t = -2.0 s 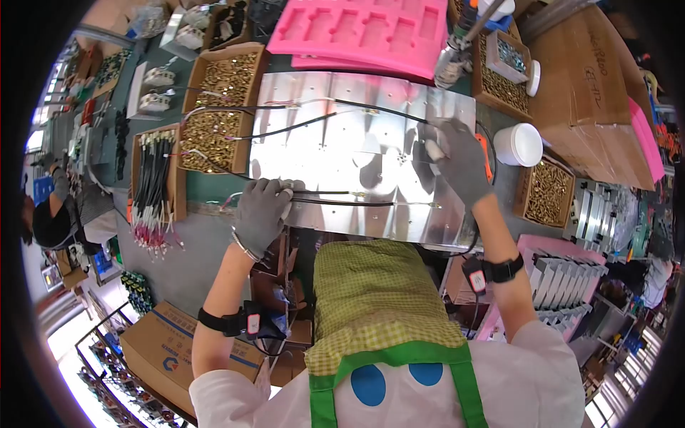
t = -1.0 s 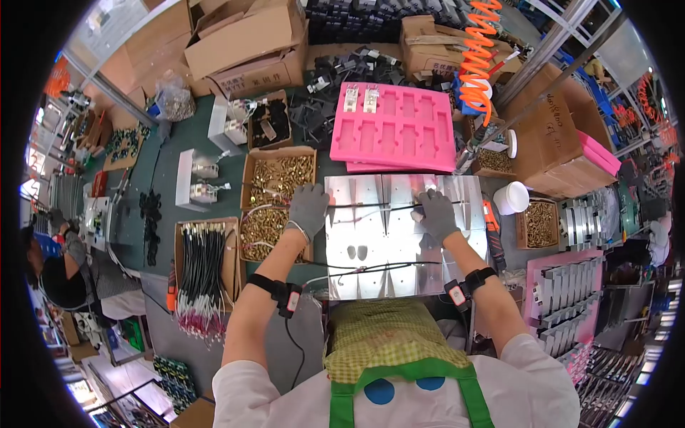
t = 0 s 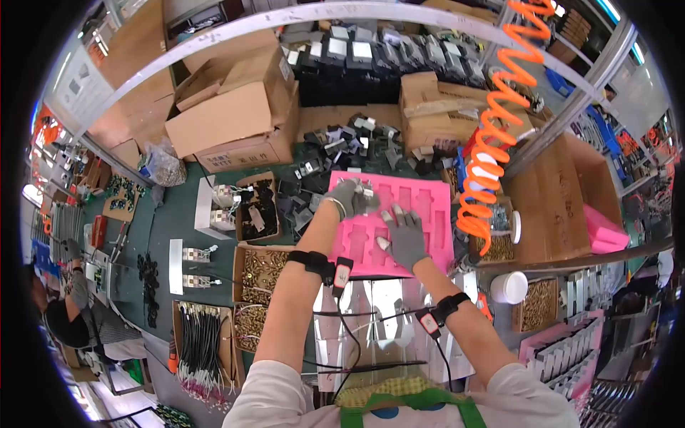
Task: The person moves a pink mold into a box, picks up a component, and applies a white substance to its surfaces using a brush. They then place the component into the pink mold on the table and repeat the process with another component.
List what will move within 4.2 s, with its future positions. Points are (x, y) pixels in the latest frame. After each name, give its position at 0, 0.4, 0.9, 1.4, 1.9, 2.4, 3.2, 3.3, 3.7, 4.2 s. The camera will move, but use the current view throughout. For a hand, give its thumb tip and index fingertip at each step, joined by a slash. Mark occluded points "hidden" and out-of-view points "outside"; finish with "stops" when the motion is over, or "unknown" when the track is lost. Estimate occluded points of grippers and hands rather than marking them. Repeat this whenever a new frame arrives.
pink foam mold tray: (390, 223) (384, 228) (456, 360) (623, 233) (597, 210) stops
beige wired component: (333, 209) (327, 219) (280, 402) (460, 403) (482, 380) (516, 363) (466, 364) (463, 355) (464, 348) (445, 371)
beige wired component: (367, 196) (349, 241) (290, 389) (488, 375) (501, 355) (537, 334) (477, 348) (478, 347) (478, 340) (472, 331)
left hand: (357, 177)/(367, 182) (315, 260)/(318, 255) (237, 405)/(251, 396) (449, 414)/(428, 409) (482, 381)/(474, 363) (514, 360)/(499, 361) (432, 362)/(451, 353) (444, 365)/(455, 352) (442, 361)/(433, 353) (440, 354)/(451, 359)
right hand: (383, 235)/(386, 212) (379, 236)/(380, 219) (494, 403)/(494, 399) (636, 238)/(638, 230) (628, 203)/(630, 198) (609, 308)/(609, 263) (457, 377)/(464, 341) (456, 372)/(470, 337) (462, 358)/(482, 327) (463, 345)/(467, 326)

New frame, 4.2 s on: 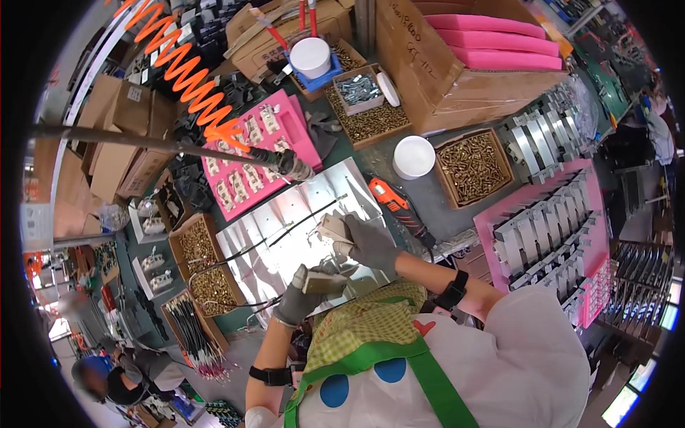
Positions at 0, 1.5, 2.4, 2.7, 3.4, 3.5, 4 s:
beige wired component: (324, 284) (323, 243) (354, 238) (344, 238) (299, 244) (297, 244) (305, 237)
beige wired component: (336, 229) hidden hidden hidden (358, 239) stops
red-handled brush: (314, 16) (509, 140) (448, 238) (424, 238) (464, 168) (461, 164) (462, 175)
left hand: (297, 265)/(330, 268) (301, 231)/(316, 207) (305, 225)/(335, 200) (304, 227)/(329, 203) (266, 230)/(284, 208) (264, 230)/(283, 209) (269, 221)/(289, 202)
right hand: (338, 248)/(343, 224) (522, 147)/(493, 125) (470, 222)/(444, 226) (441, 217)/(416, 223) (441, 155)/(437, 154) (437, 155)/(432, 154) (452, 166)/(441, 164)

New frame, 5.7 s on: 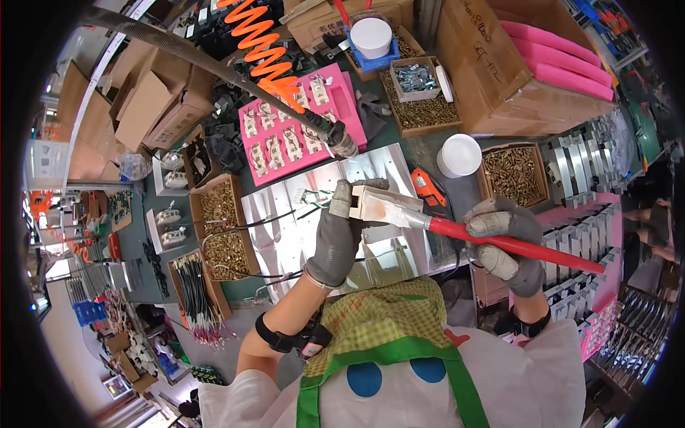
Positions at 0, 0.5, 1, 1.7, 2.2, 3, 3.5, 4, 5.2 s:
beige wired component: (386, 207) (382, 209) (371, 211) (359, 235) (375, 247) (223, 261) (220, 261) (249, 206) hidden
red-handled brush: (482, 235) (511, 228) (526, 228) (515, 251) (475, 265) (316, 251) (233, 231) (258, 195) (396, 207)
left hand: (357, 192)/(380, 185) (358, 203)/(370, 187) (317, 191)/(360, 186) (315, 214)/(354, 208) (330, 233)/(347, 221) (223, 262)/(216, 246) (192, 246)/(210, 240) (232, 218)/(232, 213) (286, 114)/(295, 114)
right hand: (482, 253)/(476, 227) (513, 246)/(507, 219) (515, 235)/(508, 214) (504, 263)/(497, 239) (473, 282)/(465, 256) (297, 241)/(300, 241) (228, 260)/(237, 248) (262, 208)/(260, 192) (392, 227)/(399, 218)

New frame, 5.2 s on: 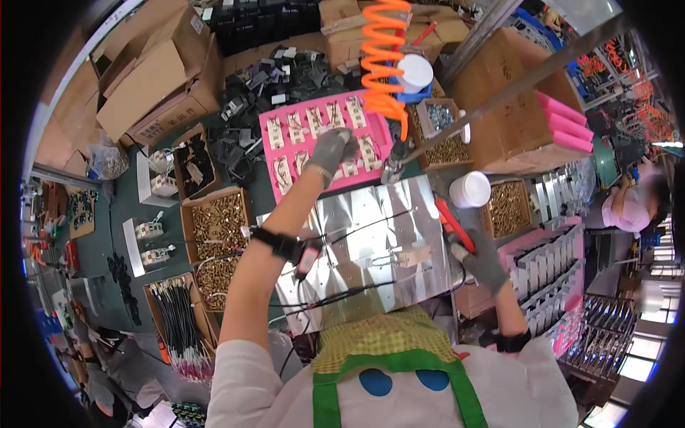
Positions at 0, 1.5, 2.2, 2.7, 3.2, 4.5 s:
beige wired component: (355, 111) (374, 255) (419, 258) (405, 272) (370, 286) (379, 291)
red-handled brush: (458, 232) (518, 207) (515, 211) (497, 274) (484, 295) (496, 305)
left hand: (345, 132)/(351, 134) (359, 233)/(362, 246) (411, 227)/(413, 242) (381, 246)/(393, 258) (333, 270)/(355, 276) (406, 306)/(361, 260)
right hand: (457, 249)/(458, 241) (513, 198)/(507, 202) (522, 206)/(517, 214) (515, 277)/(500, 264) (505, 300)/(491, 287) (508, 316)/(493, 298)

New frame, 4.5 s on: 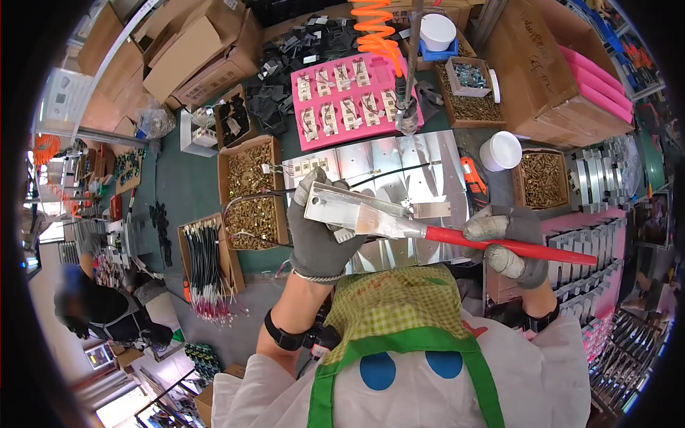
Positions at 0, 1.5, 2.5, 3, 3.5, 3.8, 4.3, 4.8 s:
beige wired component: (356, 213) (406, 183) (420, 187) (402, 194) (364, 201) (363, 205) (359, 214) (341, 222)
red-handled brush: (476, 240) (543, 175) (552, 176) (507, 205) (512, 218) (493, 229) (492, 220) (512, 240)
left hand: (373, 226)/(331, 171) (415, 196)/(389, 148) (381, 152)/(396, 158) (360, 157)/(378, 169) (318, 179)/(335, 174) (320, 211)/(324, 171) (375, 227)/(329, 178) (353, 228)/(318, 189)
right hand: (491, 259)/(473, 230) (547, 166)/(538, 171) (563, 170)/(550, 173) (526, 215)/(508, 191) (514, 227)/(500, 205) (500, 239)/(486, 214) (498, 224)/(482, 207) (508, 248)/(498, 223)

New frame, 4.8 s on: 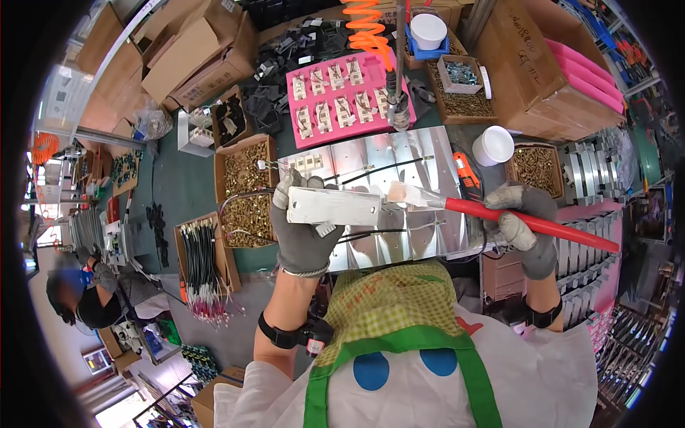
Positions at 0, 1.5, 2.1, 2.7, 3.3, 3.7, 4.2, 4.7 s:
beige wired component: (334, 207) (317, 228) (299, 221) (276, 230) (309, 254) (307, 226) (309, 202) (302, 194)
red-handled brush: (503, 216) (409, 261) (425, 271) (442, 220) (339, 214) (334, 216) (331, 200) (321, 192)
left hand: (346, 212)/(312, 175) (286, 230)/(295, 191) (311, 227)/(281, 197) (293, 230)/(263, 203) (287, 246)/(286, 244) (273, 222)/(278, 215) (268, 196)/(281, 195) (265, 192)/(277, 194)
right hand: (500, 224)/(488, 201) (400, 283)/(399, 255) (412, 287)/(414, 255) (438, 210)/(421, 198) (326, 249)/(332, 239) (331, 229)/(335, 214) (320, 212)/(328, 199) (318, 202)/(320, 190)

